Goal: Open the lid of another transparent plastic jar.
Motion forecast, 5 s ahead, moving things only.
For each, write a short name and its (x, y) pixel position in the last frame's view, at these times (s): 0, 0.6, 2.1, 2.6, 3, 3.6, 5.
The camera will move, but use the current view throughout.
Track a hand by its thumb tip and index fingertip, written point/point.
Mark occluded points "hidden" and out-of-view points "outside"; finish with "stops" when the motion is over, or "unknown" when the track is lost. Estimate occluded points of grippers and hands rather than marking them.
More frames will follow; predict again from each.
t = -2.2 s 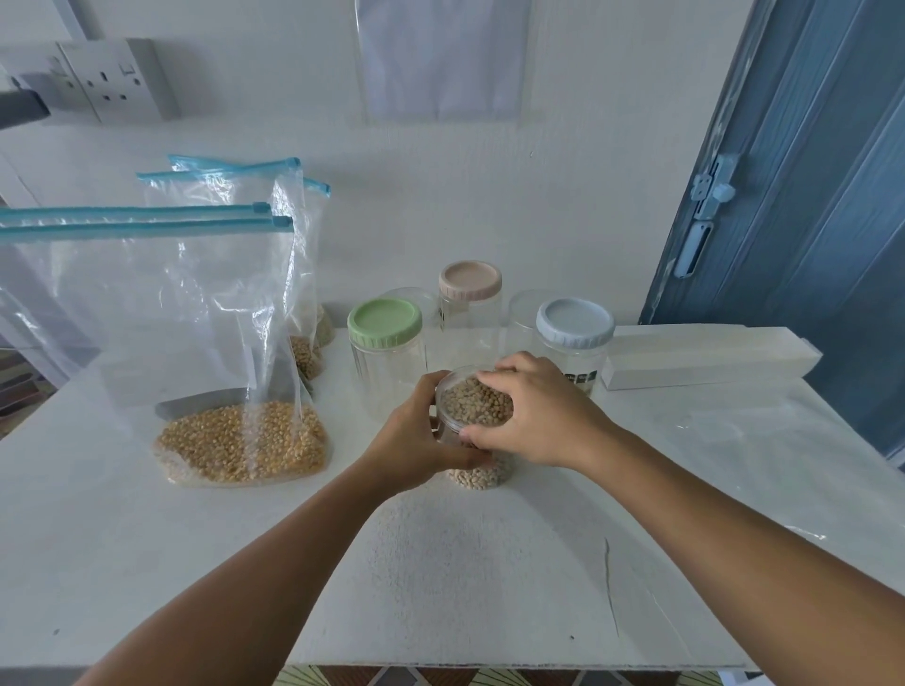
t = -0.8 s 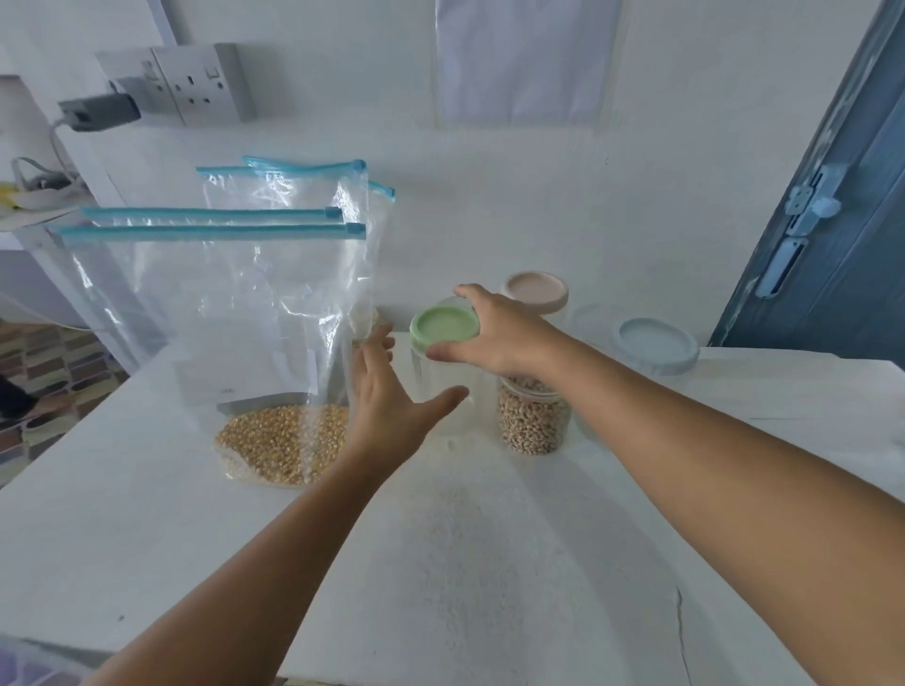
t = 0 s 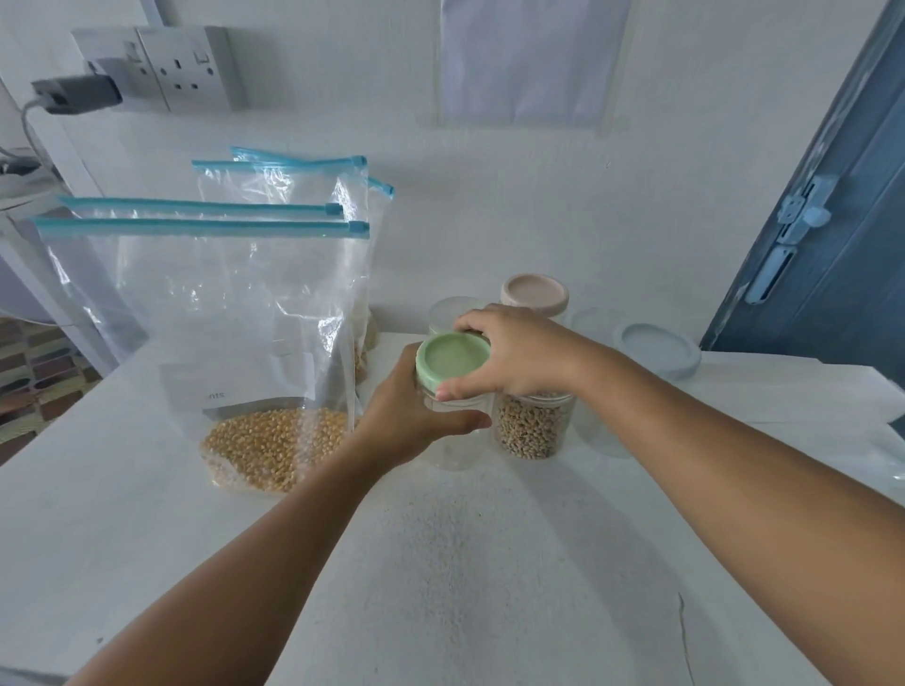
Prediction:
green jar lid: (454, 361) (463, 364) (463, 361) (460, 360) (458, 358) (469, 346) (521, 499)
left hand: (489, 424)/(449, 352) (487, 424)/(463, 353) (484, 418)/(460, 343) (486, 417)/(461, 344) (489, 416)/(463, 348) (490, 419)/(468, 337) (467, 455)/(447, 360)
right hand: (437, 394)/(451, 329) (455, 397)/(450, 325) (452, 388)/(447, 319) (434, 390)/(457, 323) (425, 382)/(459, 322) (466, 384)/(448, 308) (446, 423)/(482, 341)

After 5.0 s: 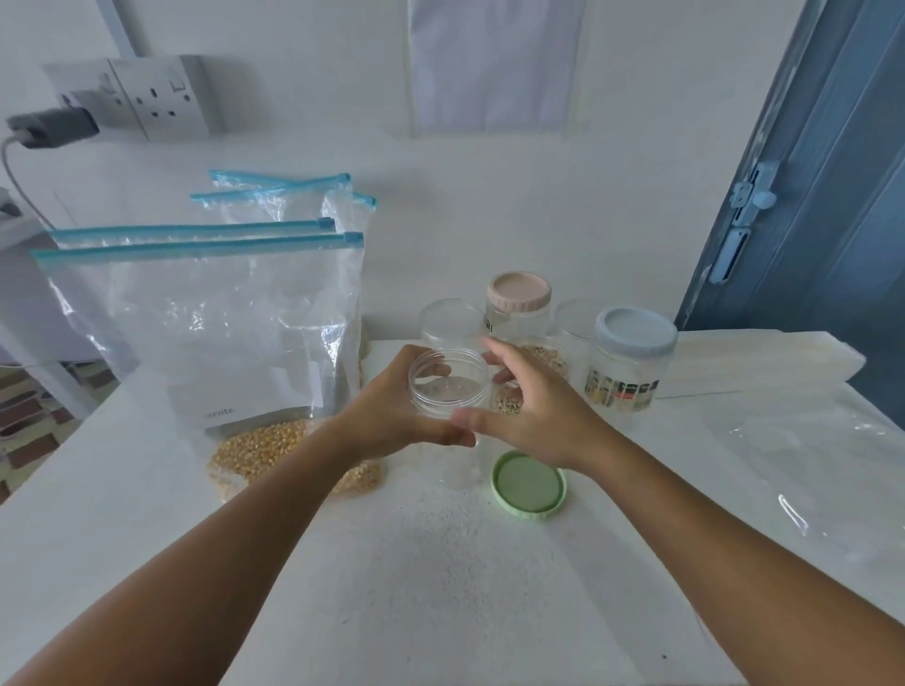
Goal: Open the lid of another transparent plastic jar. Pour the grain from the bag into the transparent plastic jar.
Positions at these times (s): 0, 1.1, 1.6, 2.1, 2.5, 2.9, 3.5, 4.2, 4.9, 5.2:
zip bag of corn kernels: (238, 371) (266, 382) (266, 380) (277, 384) (279, 385) (290, 384) (290, 388) (268, 380) (238, 340) (266, 330)
left hand: (475, 443)/(445, 358) (342, 231)/(347, 227) (334, 234)/(333, 232) (306, 263)/(305, 257) (291, 268)/(290, 257) (155, 254)/(152, 244) (169, 274)/(156, 239) (260, 470)/(280, 458) (176, 445)/(225, 427) (193, 419)/(223, 406)
right hand: (454, 414)/(478, 337) (351, 249)/(364, 225) (359, 256)/(367, 248) (385, 277)/(381, 276) (343, 281)/(337, 275) (374, 273)/(371, 269) (298, 296)/(273, 317) (265, 262)/(218, 277) (209, 194)/(150, 202) (274, 181)/(225, 176)

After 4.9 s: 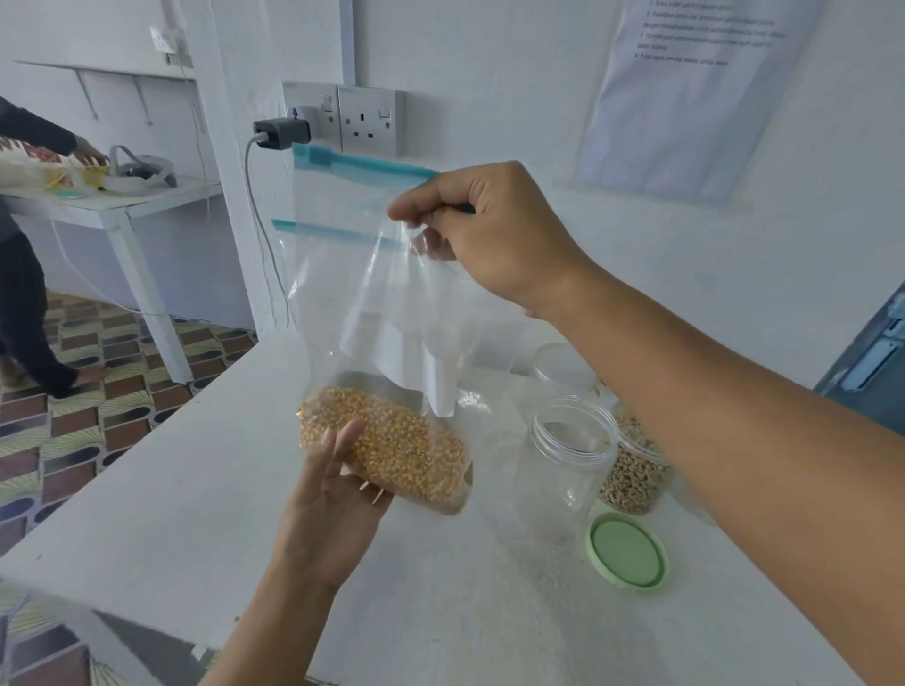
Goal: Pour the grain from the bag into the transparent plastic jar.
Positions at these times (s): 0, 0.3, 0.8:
zip bag of corn kernels: (396, 344) (423, 340) (445, 319)
left hand: (348, 429)/(371, 420) (358, 408)/(367, 400) (336, 363)/(346, 358)
right hand: (441, 220)/(399, 219) (497, 218)/(463, 208) (556, 251)/(534, 238)

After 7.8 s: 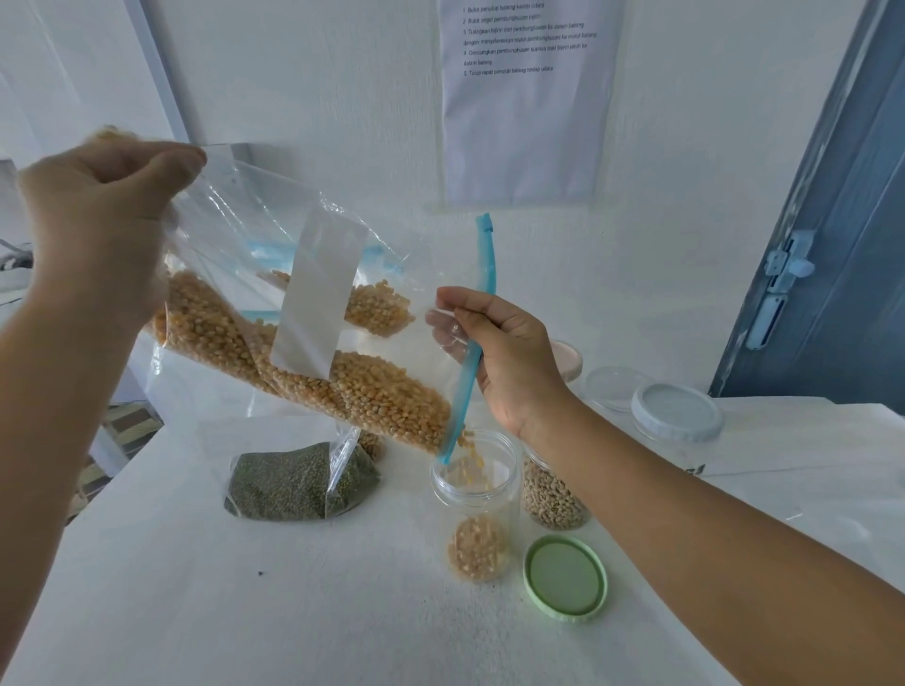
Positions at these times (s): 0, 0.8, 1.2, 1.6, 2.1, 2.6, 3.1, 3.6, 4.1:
zip bag of corn kernels: (322, 304) (323, 299) (325, 297) (324, 293) (332, 301) (343, 314) stops
left hand: (190, 137)/(188, 171) (206, 133)/(197, 136) (211, 121)/(203, 128) unknown
right hand: (457, 318)/(442, 300) (459, 315)/(442, 298) (461, 312)/(446, 296) (459, 309)/(444, 292) (466, 320)/(449, 301) (469, 331)/(453, 314) stops

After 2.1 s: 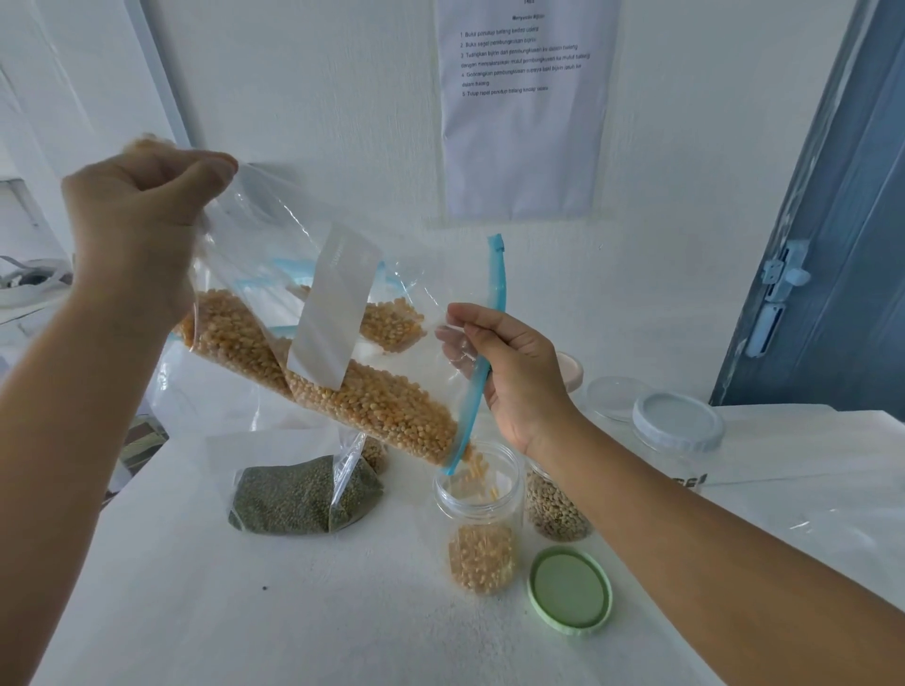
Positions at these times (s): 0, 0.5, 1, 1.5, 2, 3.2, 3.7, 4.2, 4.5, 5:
zip bag of corn kernels: (337, 317) (347, 330) (347, 327) (348, 329) (348, 325) (348, 318) (345, 317) (350, 319) (348, 309) (364, 314)
left hand: (230, 159)/(226, 158) (255, 176)/(246, 167) (260, 172)/(250, 161) (260, 173)/(247, 152) (265, 166)/(253, 148) (262, 152)/(249, 135) (257, 148)/(252, 135) (264, 152)/(260, 139) (253, 137)/(245, 116) (284, 144)/(281, 134)

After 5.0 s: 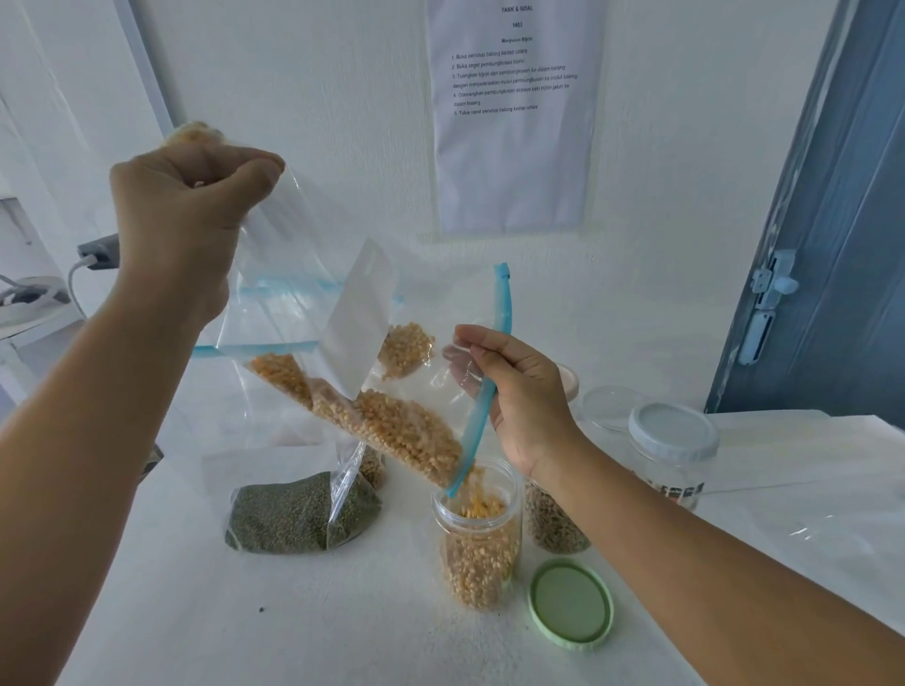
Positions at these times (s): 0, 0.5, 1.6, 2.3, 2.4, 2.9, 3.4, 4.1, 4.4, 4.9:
zip bag of corn kernels: (361, 331) (363, 329) (373, 332) (378, 327) (379, 328) (384, 332) stops
left hand: (279, 167)/(276, 158) (280, 157)/(277, 144) (305, 162)/(300, 146) (318, 154)/(317, 141) (318, 156)/(315, 143) (317, 161)/(309, 134) (322, 167)/(315, 139) (329, 155)/(328, 134) (327, 149)/(326, 128) (335, 153)/(335, 133)
right hand: (472, 353)/(458, 336) (473, 354)/(459, 337) (477, 359)/(463, 343) (478, 358)/(466, 341) (477, 359)/(465, 344) (480, 362)/(466, 346) (479, 365)/(466, 348) stops

